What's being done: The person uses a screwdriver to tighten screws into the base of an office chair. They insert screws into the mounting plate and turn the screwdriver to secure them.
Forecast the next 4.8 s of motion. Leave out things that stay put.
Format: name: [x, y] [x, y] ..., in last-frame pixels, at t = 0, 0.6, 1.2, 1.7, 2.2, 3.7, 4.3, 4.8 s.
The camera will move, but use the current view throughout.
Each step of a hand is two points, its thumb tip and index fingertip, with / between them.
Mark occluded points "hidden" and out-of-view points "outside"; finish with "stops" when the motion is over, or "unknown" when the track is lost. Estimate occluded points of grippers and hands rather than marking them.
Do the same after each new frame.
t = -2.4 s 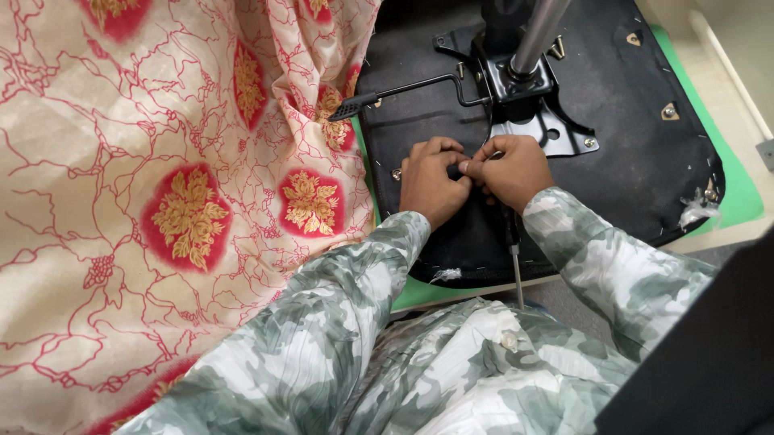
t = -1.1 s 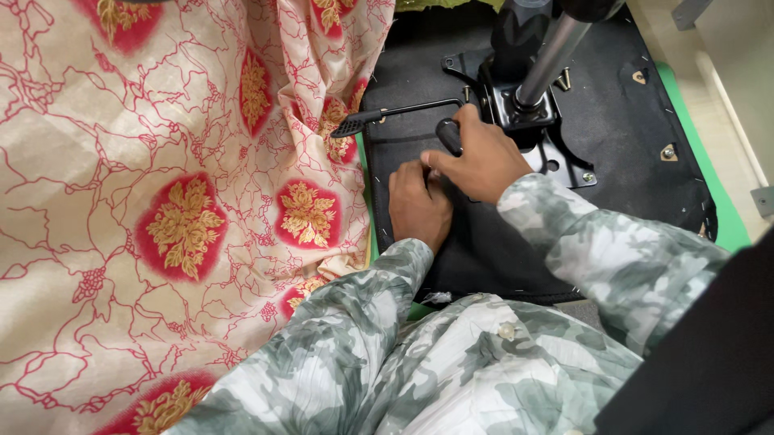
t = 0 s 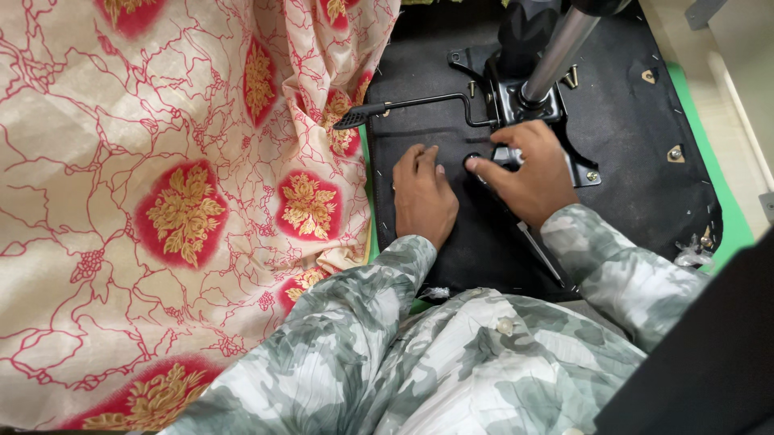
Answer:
black-handled screwdriver: [514, 217] [573, 228] [573, 228] [573, 228] [573, 228] [617, 218] [612, 148] [615, 148]
black office chair: [535, 145] [544, 148] [554, 146] [571, 136] [587, 128] [534, 137] stops
left hand: [442, 167]/[434, 145] [482, 192]/[470, 152] [474, 178]/[460, 144] [479, 177]/[464, 140] [500, 163]/[483, 158] [446, 164]/[448, 144] [484, 179]/[486, 163] [480, 176]/[481, 165]
right hand: [473, 169]/[495, 143] [527, 45]/[537, 70] [550, 56]/[557, 79] [577, 49]/[591, 73] [599, 32]/[597, 48] [577, 166]/[578, 163] [557, 143]/[582, 146] [567, 142]/[591, 138]

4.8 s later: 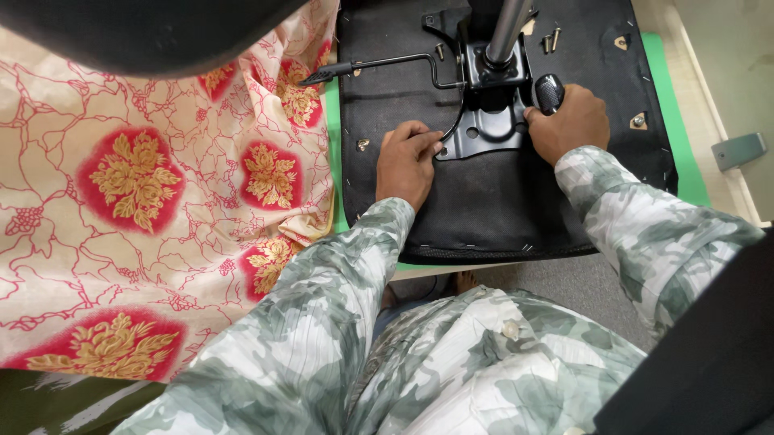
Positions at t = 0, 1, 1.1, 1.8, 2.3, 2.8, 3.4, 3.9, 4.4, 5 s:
black-handled screwdriver: [550, 103] [549, 90] [540, 80] outside [533, 49] [439, 15] [454, 25] [446, 40] [445, 50] [437, 47]
small metal screw: hidden [433, 138] [434, 140] [450, 144] [438, 142] [459, 149] [468, 149] [463, 147] stops
left hand: [441, 145]/[441, 134] [429, 138]/[433, 128] [433, 140]/[436, 130] [445, 144]/[447, 133] [435, 140]/[436, 129] [455, 148]/[459, 142] [465, 147]/[457, 141] stops
right hand: [529, 110]/[552, 106] [517, 61]/[520, 68] [509, 51]/[509, 56] outside [533, 3]/[525, 20] outside/[501, 21] [508, 32]/[512, 45] [544, 27]/[505, 51] [550, 24]/[508, 49] [558, 24]/[504, 51]

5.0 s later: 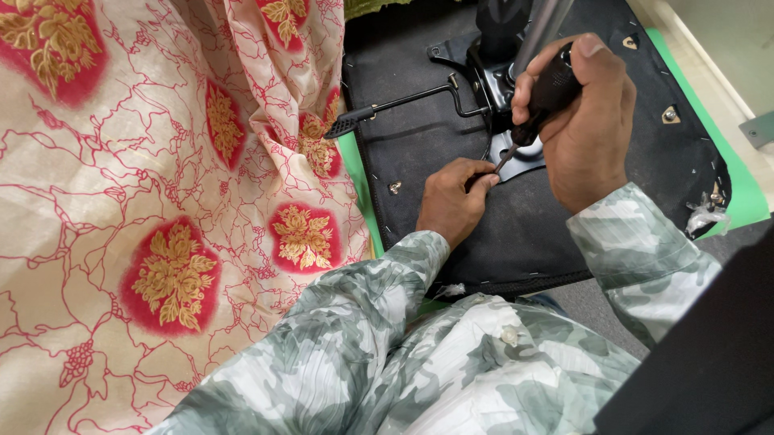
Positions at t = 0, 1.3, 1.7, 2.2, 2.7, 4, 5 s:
black-handled screwdriver: [532, 121] [524, 122] [510, 123] [506, 125] [497, 121] [493, 128] [501, 128]
right hand: [599, 51]/[539, 82] [539, 37]/[529, 67] [539, 49]/[504, 77] [517, 44]/[508, 76] [492, 66]/[486, 81] [493, 65]/[463, 82] [495, 51]/[489, 99]

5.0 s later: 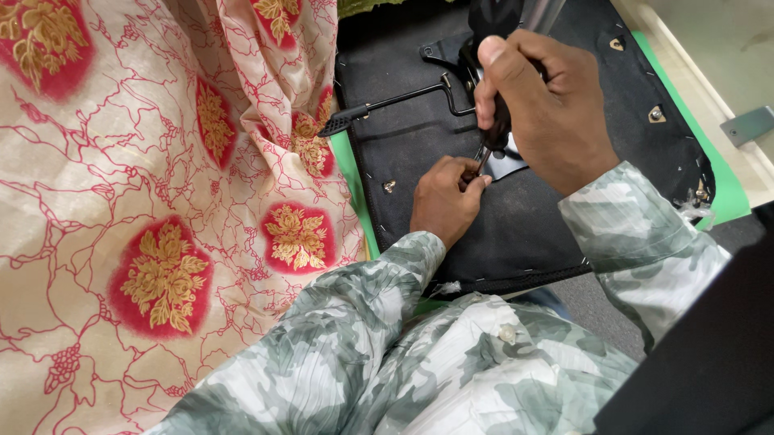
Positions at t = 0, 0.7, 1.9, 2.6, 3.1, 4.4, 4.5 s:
black-handled screwdriver: [497, 128] [483, 137] [464, 143] [479, 133] stops
right hand: [491, 50]/[485, 98] [464, 88]/[486, 96] [434, 102]/[452, 105] [454, 59]/[459, 106] [458, 89]/[469, 94] [458, 88]/[460, 88] [459, 99]/[476, 95]

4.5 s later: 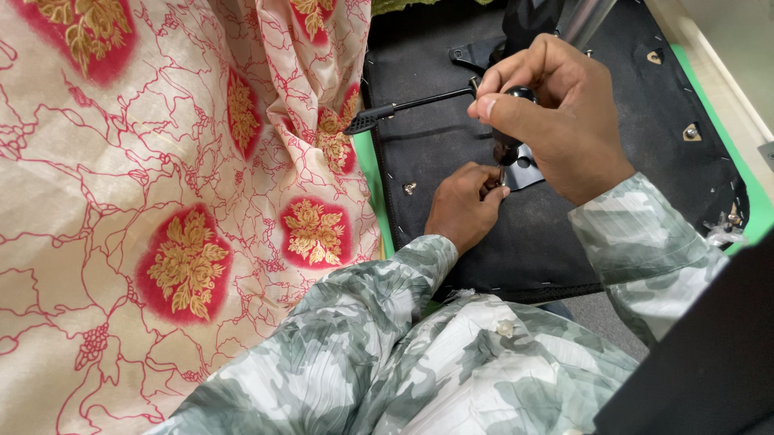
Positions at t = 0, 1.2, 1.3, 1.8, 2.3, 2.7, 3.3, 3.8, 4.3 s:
right hand: [493, 106]/[512, 103] [504, 63]/[480, 89] [495, 72]/[487, 90] [510, 75]/[482, 77] [511, 64]/[500, 109] [515, 70]/[489, 95] [487, 100]/[474, 103] [482, 79]/[486, 128] [509, 73]/[487, 95]

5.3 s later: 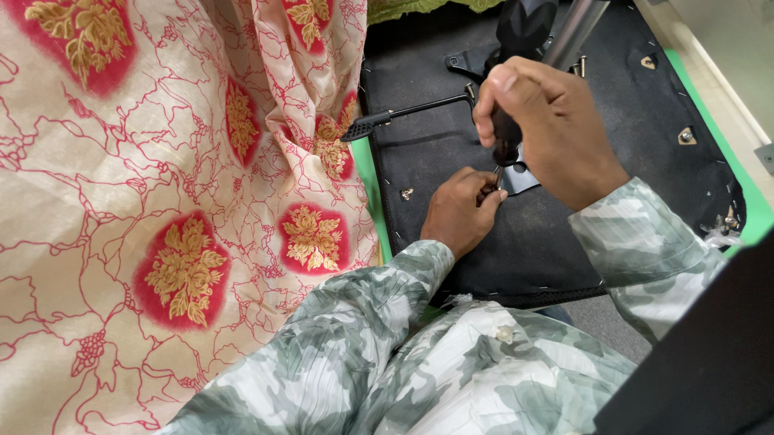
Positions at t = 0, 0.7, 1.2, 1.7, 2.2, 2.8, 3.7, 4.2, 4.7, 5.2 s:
black-handled screwdriver: [507, 141] [505, 150] [506, 146] [501, 138] [505, 154] [507, 143] [501, 150] [500, 141] [495, 135] [491, 138]
right hand: [499, 78]/[485, 121] [492, 101]/[493, 119] [487, 78]/[488, 132] [497, 81]/[473, 105] [486, 116]/[505, 113] [484, 73]/[491, 122] [484, 112]/[504, 110] [472, 83]/[447, 95] [494, 73]/[476, 110] [477, 95]/[472, 102]

